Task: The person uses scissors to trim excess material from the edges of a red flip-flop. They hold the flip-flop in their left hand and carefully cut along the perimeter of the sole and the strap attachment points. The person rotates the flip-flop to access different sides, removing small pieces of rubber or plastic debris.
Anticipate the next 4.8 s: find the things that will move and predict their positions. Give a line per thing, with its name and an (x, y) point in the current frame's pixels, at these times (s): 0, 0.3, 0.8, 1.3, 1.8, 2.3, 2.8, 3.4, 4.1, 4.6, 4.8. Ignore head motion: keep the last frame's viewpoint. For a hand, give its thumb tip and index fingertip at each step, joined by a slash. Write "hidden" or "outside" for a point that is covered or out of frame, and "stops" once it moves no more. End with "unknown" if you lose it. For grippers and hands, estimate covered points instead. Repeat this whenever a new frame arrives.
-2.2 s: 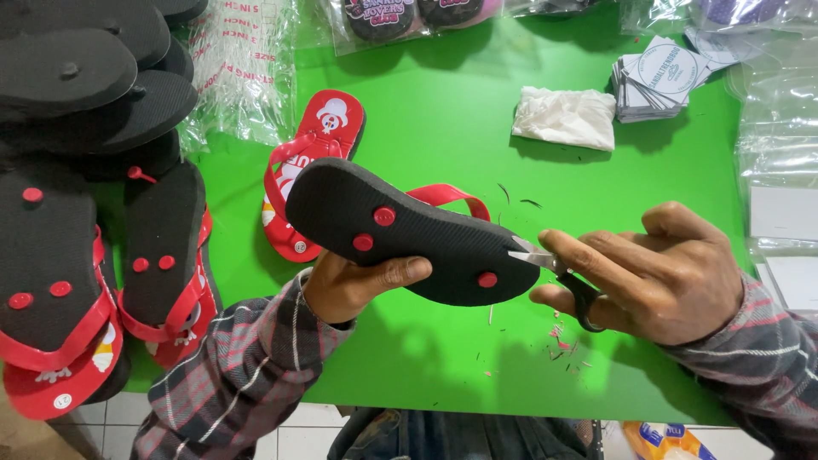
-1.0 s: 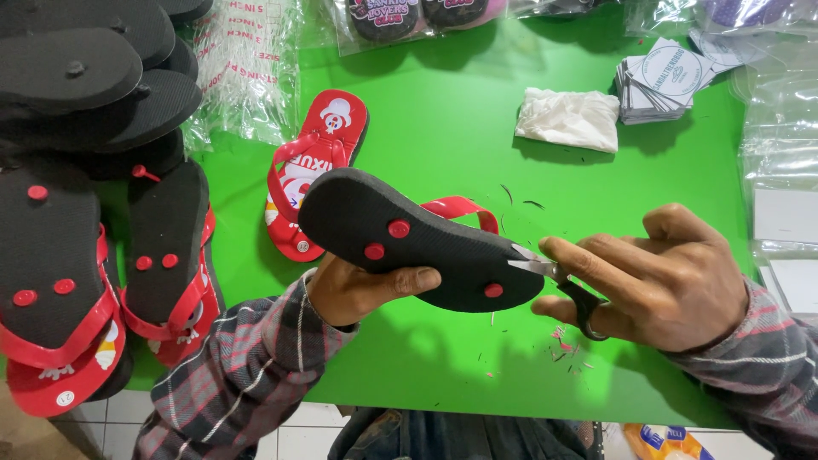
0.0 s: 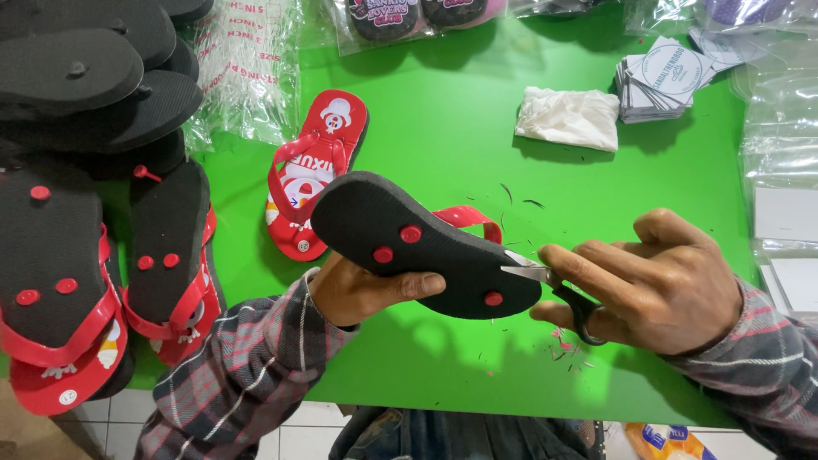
red flip-flop with black sole: (427, 248) (427, 247) (433, 253) (433, 253) (438, 258) (438, 258) (444, 262) (444, 261) (454, 268) stops
left hand: (440, 286)/(456, 240) (439, 284)/(457, 239) (442, 292)/(461, 250) (442, 293)/(457, 251) (452, 296)/(471, 254) (450, 295)/(469, 254) (456, 301)/(481, 262) (455, 300)/(475, 262) (465, 305)/(493, 266) (464, 304)/(485, 263) (462, 305)/(484, 263)
right hand: (536, 319)/(552, 248) (542, 306)/(554, 251) (537, 314)/(550, 254) (543, 307)/(554, 257) (540, 320)/(549, 257) (546, 309)/(553, 258) (545, 315)/(548, 262) (550, 298)/(551, 261) (549, 303)/(551, 263) (551, 298)/(552, 266) (552, 296)/(554, 271)

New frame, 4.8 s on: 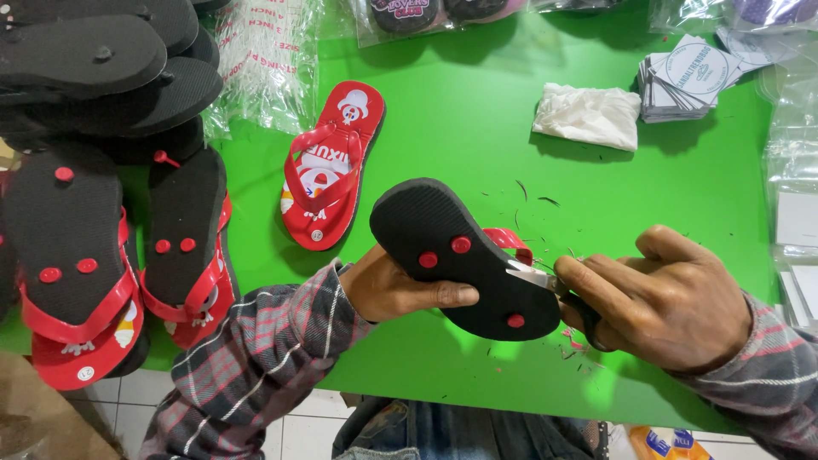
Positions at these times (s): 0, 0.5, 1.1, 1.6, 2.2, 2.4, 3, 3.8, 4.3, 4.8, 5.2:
red flip-flop with black sole: (465, 261) (468, 263) (466, 263) (471, 260) (473, 260) (472, 260) (465, 250) (464, 242) (467, 218) (452, 210) (438, 199)
black-handled scissors: (560, 286) (563, 289) (561, 286) (558, 283) (560, 280) (560, 279) (567, 261) (591, 271) (576, 270) (582, 262) (578, 240)
left hand: (475, 300)/(499, 259) (478, 301)/(507, 260) (476, 300)/(497, 260) (480, 296)/(504, 256) (482, 296)/(506, 254) (480, 296)/(504, 254) (473, 284)/(495, 242) (469, 266)/(466, 209) (441, 222)/(398, 157) (407, 214)/(379, 158) (408, 219)/(370, 160)
right hand: (565, 295)/(568, 270) (569, 297)/(567, 264) (564, 296)/(569, 264) (560, 293)/(568, 264) (561, 287)/(563, 261) (561, 286)/(564, 265) (558, 272)/(567, 247) (550, 276)/(564, 255) (543, 266)/(562, 250) (534, 288)/(567, 235) (539, 270)/(574, 220)

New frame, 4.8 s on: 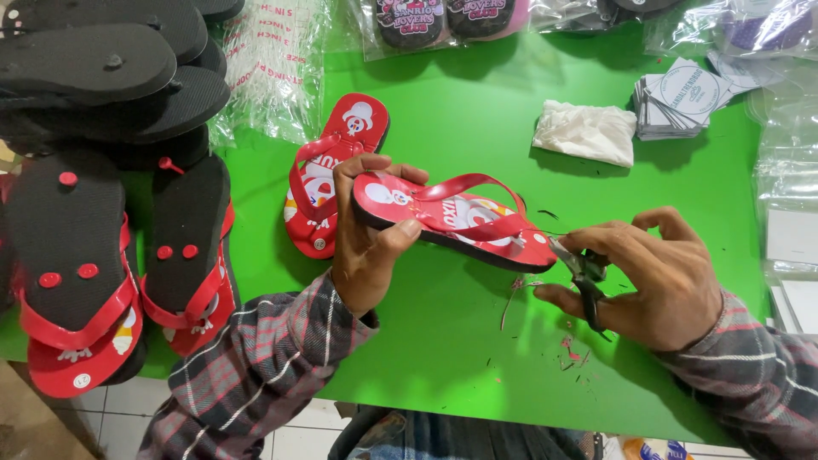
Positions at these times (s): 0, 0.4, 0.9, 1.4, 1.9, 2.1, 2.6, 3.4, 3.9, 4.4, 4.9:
red flip-flop with black sole: (456, 221) (443, 210) (470, 196) (477, 191) (492, 198) (491, 200) (503, 194) (542, 215) (476, 198) (506, 222) (468, 214)
black-handled scissors: (582, 273) (578, 252) (568, 250) (565, 232) (547, 244) (552, 238) (618, 209) (681, 174) (583, 240) (611, 232) (597, 243)
left hand: (412, 224)/(385, 168) (413, 228)/(377, 171) (454, 238)/(408, 182) (465, 247)/(429, 185) (466, 253)/(445, 191) (453, 250)/(448, 184) (469, 253)/(443, 185) (497, 295)/(473, 198) (482, 260)/(436, 192) (495, 282)/(458, 207) (478, 263)/(413, 171)
right hand: (534, 299)/(567, 247) (539, 280)/(573, 232) (568, 282)/(566, 228) (560, 274)/(572, 214) (563, 276)/(561, 228) (557, 273)/(558, 218) (571, 252)/(620, 187) (617, 216)/(655, 170) (551, 296)/(562, 234) (564, 276)/(596, 224) (558, 281)/(580, 232)

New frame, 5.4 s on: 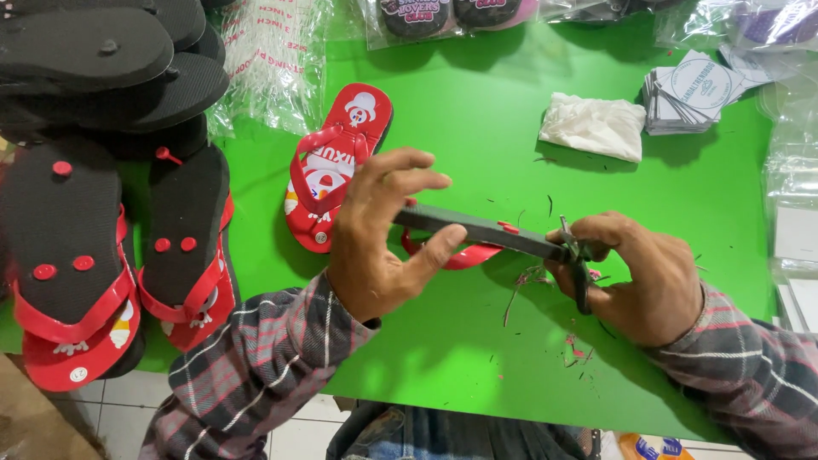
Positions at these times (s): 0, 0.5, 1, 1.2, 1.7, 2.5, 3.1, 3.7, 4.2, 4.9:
red flip-flop with black sole: (473, 233) (467, 235) (467, 229) (463, 213) (457, 210) (429, 215) (429, 191) (440, 189) (412, 182) (399, 185)
black-handled scissors: (574, 258) (587, 239) (572, 245) (577, 235) (569, 229) (551, 262) (544, 256) (534, 254) (552, 257) (563, 263)
left hand: (462, 229)/(440, 185) (489, 262)/(452, 222) (486, 260)/(456, 226) (474, 245)/(455, 227) (480, 266)/(448, 179) (435, 246)/(397, 169) (435, 219)/(366, 117) (452, 230)/(379, 120) (405, 221)/(315, 135) (376, 223)/(274, 142)
right hand: (554, 268)/(576, 230) (566, 285)/(578, 215) (580, 287)/(576, 217) (587, 282)/(580, 212) (590, 275)/(583, 210) (565, 298)/(556, 246) (562, 292)/(550, 243) (549, 276)/(540, 240) (558, 287)/(561, 242) (561, 299)/(575, 246)

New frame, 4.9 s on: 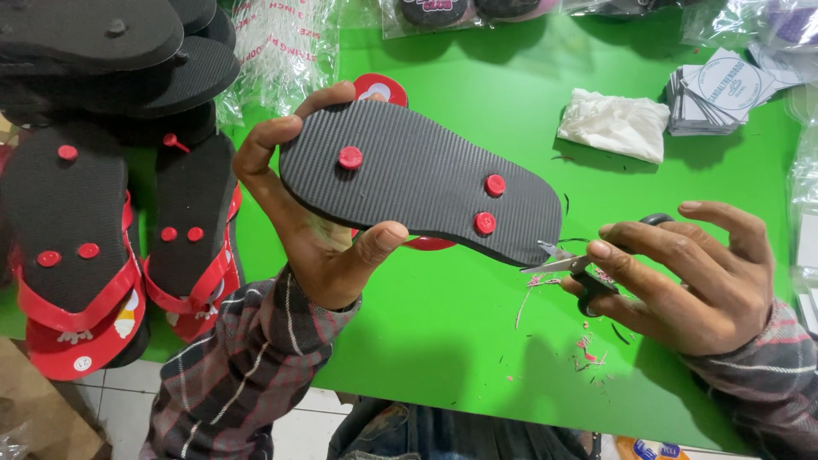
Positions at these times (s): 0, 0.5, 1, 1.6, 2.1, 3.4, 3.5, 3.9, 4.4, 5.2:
red flip-flop with black sole: (419, 181) (425, 186) (422, 197) (425, 203) (425, 203) (445, 213) (446, 212) (448, 213) (452, 214) (456, 217)
black-handled scissors: (580, 266) (575, 271) (555, 276) (535, 281) stops
left hand: (393, 220)/(291, 132) (405, 230)/(305, 136) (421, 223)/(326, 139) (427, 199)/(362, 137) (425, 195)/(360, 134) (446, 217)/(382, 141) (445, 216)/(382, 142) (450, 217)/(386, 142) (452, 220)/(388, 144) (456, 224)/(393, 147)
right hand: (576, 303)/(594, 249) (569, 306)/(588, 257) (554, 314)/(565, 266) (556, 315)/(546, 269) (560, 312)/(546, 269) (553, 316)/(546, 268) (558, 315)/(548, 267) (546, 321)/(545, 267) stops

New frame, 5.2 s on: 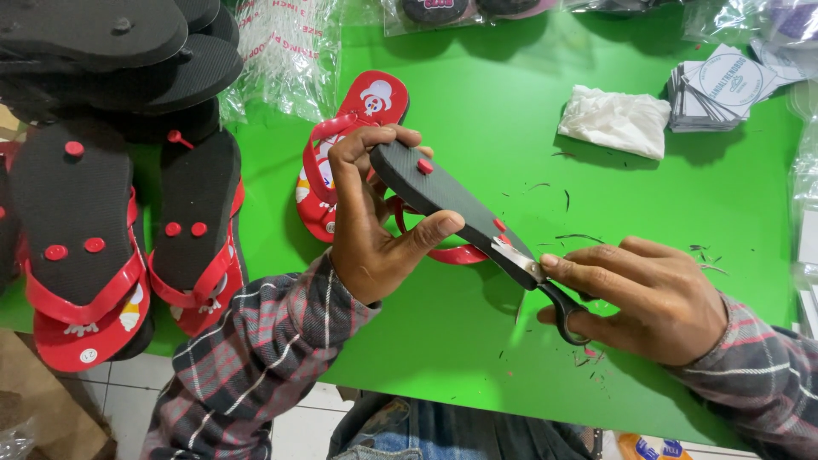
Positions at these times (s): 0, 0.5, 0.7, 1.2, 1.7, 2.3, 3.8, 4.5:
left hand: (455, 218)/(393, 142) (456, 220)/(395, 143) (458, 223)/(398, 145) (457, 221)/(396, 144) (460, 226)/(399, 147) (461, 226)/(403, 146) (469, 237)/(408, 152) (475, 254)/(384, 163)
right hand: (549, 316)/(546, 263) (555, 308)/(548, 261) (550, 317)/(545, 261) (563, 303)/(550, 259) (551, 316)/(546, 262) (556, 311)/(549, 262) (550, 318)/(548, 264) (542, 326)/(552, 256)

